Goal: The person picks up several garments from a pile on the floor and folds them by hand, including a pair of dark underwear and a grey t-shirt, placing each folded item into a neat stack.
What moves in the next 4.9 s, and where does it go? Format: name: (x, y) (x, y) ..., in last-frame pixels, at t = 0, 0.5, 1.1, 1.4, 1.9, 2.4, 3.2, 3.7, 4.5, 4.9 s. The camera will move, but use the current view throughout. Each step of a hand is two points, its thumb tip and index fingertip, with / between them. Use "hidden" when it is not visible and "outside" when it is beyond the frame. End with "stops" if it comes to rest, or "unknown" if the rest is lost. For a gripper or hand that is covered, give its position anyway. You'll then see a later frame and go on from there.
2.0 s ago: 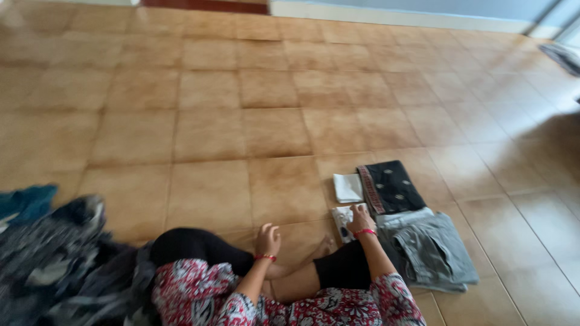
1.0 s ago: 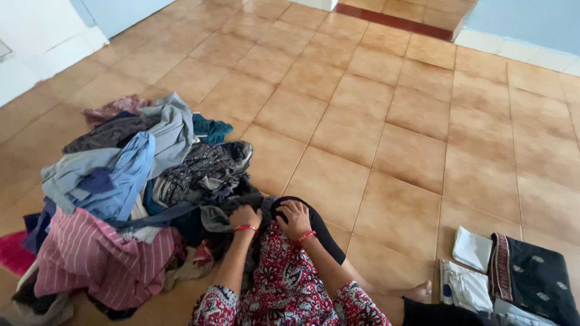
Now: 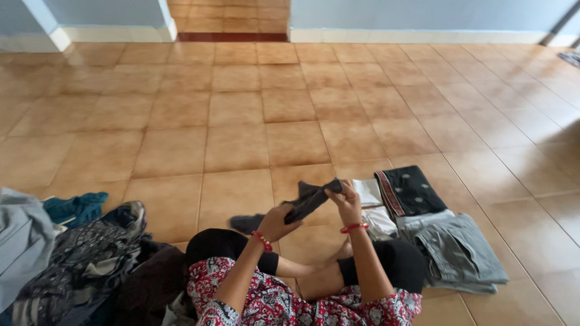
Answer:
dark grey Diesel boxer briefs: (308, 201) (321, 230) (309, 182) (297, 203) (290, 209) (292, 209) (299, 234) (309, 223) (309, 189) (301, 209)
left hand: (302, 222)/(295, 208) (319, 234)/(317, 221) (275, 194)/(259, 168) (267, 220)/(253, 195) (256, 216)/(251, 196) (264, 208)/(261, 207) (289, 231)/(289, 223) (282, 205)/(293, 203) (278, 216)/(276, 209) (285, 195)/(280, 185)
right hand: (327, 192)/(329, 189) (346, 198)/(343, 194) (359, 175)/(356, 171) (341, 230)/(337, 229) (291, 248)/(294, 240) (288, 246)/(299, 232) (317, 220)/(307, 215) (333, 222)/(324, 215) (347, 216)/(348, 214) (349, 192)/(345, 188)

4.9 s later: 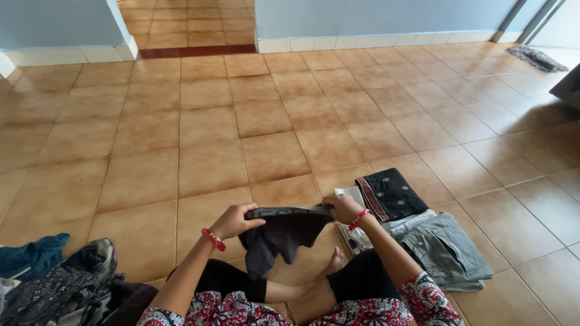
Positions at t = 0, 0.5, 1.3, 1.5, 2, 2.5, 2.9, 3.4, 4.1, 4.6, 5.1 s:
dark grey Diesel boxer briefs: (283, 233) (289, 225) (286, 222) (282, 228) (258, 250) (275, 256) (277, 220) (248, 245) (236, 237) (247, 165) (255, 201)
left hand: (264, 223)/(258, 212) (256, 207)/(251, 207) (247, 210)/(236, 210) (234, 208)/(224, 207) (206, 275)/(203, 267) (193, 208)/(185, 203) (222, 232)/(213, 227) (234, 271)/(226, 262) (175, 213)/(166, 211) (205, 206)/(196, 181) (207, 238)/(207, 230)
right hand: (331, 210)/(326, 206) (318, 209)/(321, 202) (343, 188)/(338, 190) (345, 192)/(345, 198) (328, 199)/(326, 194) (376, 198)/(365, 198) (320, 175)/(313, 165) (279, 169)/(275, 166) (308, 200)/(313, 198) (312, 187)/(304, 168) (290, 249)/(285, 240)

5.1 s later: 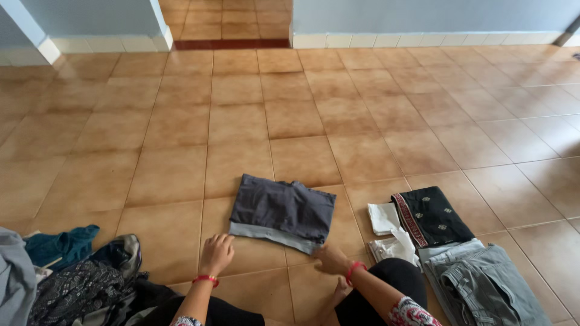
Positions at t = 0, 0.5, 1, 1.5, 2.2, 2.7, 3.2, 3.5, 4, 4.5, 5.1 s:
dark grey Diesel boxer briefs: (283, 212) (288, 238) (280, 245) (279, 237) (287, 245) (281, 239) (284, 234) (277, 240) (274, 244) (277, 265) (277, 259)
left hand: (232, 246)/(232, 237) (247, 243)/(242, 232) (289, 312)/(283, 296) (278, 286)/(276, 278) (250, 238)/(243, 232) (252, 245)/(251, 238) (268, 253)/(263, 238) (266, 278)/(260, 265) (262, 283)/(268, 271) (262, 261)/(266, 256) (257, 263)/(248, 246)
right hand: (316, 268)/(311, 257) (310, 305)/(304, 294) (323, 282)/(323, 277) (327, 262)/(328, 257) (308, 213)/(308, 210) (307, 211)/(306, 206) (299, 244)/(286, 230) (301, 251)/(297, 243) (302, 281)/(293, 270) (300, 256)/(297, 255) (301, 250)/(303, 242)

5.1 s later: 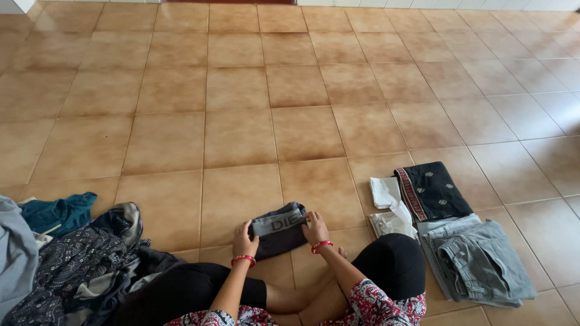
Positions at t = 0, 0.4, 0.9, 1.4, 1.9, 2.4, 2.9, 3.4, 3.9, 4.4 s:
dark grey Diesel boxer briefs: (279, 231) (279, 233) (386, 215) outside outside outside outside stops
dark brown Lacoste boxer briefs: (127, 306) (127, 306) (127, 306) (127, 306) (127, 306) (127, 306) (127, 306) (127, 306) (146, 269) (219, 178)
left hand: (258, 234)/(250, 218) (269, 228)/(252, 227) (366, 204)/(356, 194) (487, 312)/(488, 292) outside/(497, 316) outside/(477, 321) (247, 201)/(234, 185) (132, 298)/(110, 290) (153, 254)/(147, 255) (221, 204)/(214, 196)
right hand: (303, 223)/(305, 215) (295, 219)/(305, 213) (410, 224)/(418, 223) outside outside outside (389, 223)/(411, 211) (268, 257)/(268, 227) (269, 263)/(270, 228) (274, 262)/(274, 229)

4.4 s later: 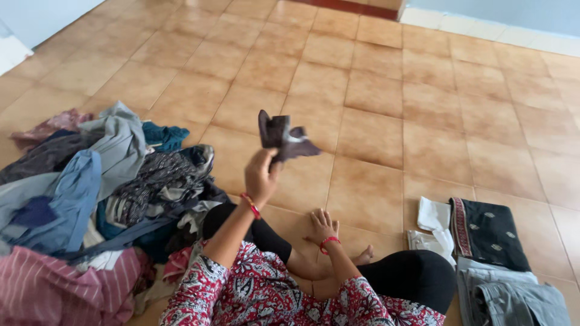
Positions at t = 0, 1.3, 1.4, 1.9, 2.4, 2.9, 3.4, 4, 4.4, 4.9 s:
dark brown Lacoste boxer briefs: (284, 139) (324, 214) (324, 214) (322, 216) (329, 197) (328, 204) (329, 204) (327, 207) (320, 217) (337, 235)
left hand: (278, 161)/(275, 153) (318, 230)/(319, 224) (324, 229)/(327, 217) (303, 199)/(303, 195) (275, 199)/(278, 197) (284, 233)/(283, 219) (292, 219)/(288, 216) (312, 234)/(308, 214) (326, 239)/(327, 217) (305, 236)/(308, 231)
right hand: (302, 239)/(312, 211) (328, 232)/(328, 228) (322, 246)/(328, 230) (343, 233)/(342, 227) (367, 228)/(364, 227) (353, 250)/(355, 245) (356, 235)/(356, 235) (364, 216)/(360, 216) (347, 228)/(340, 228) (372, 230)/(360, 222)

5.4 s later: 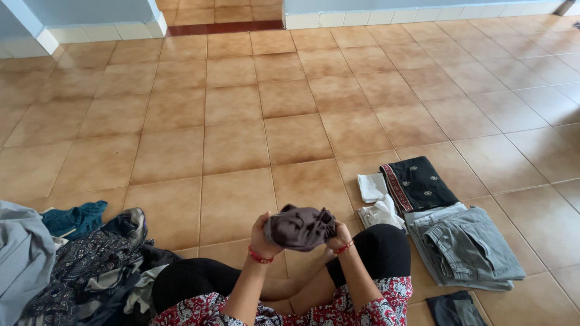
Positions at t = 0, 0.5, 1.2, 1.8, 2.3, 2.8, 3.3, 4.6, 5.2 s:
dark brown Lacoste boxer briefs: (301, 228) (296, 234) (287, 225) (281, 200) (290, 233) (284, 219) (309, 198) (270, 200) (278, 219)
left hand: (269, 214)/(287, 212) (276, 275)/(268, 271) (254, 263)/(248, 258) (249, 226)/(243, 224) (232, 212)/(229, 204) (230, 211)/(222, 213) (252, 181)/(257, 167) (249, 249)/(251, 237) (252, 256)/(251, 255)
right hand: (328, 214)/(318, 210) (346, 205)/(345, 208) (323, 227)/(321, 217) (324, 212)/(327, 205) (341, 206)/(349, 210) (344, 192)/(345, 197) (365, 193)/(366, 185) (306, 239)/(301, 231) (322, 244)/(323, 243)

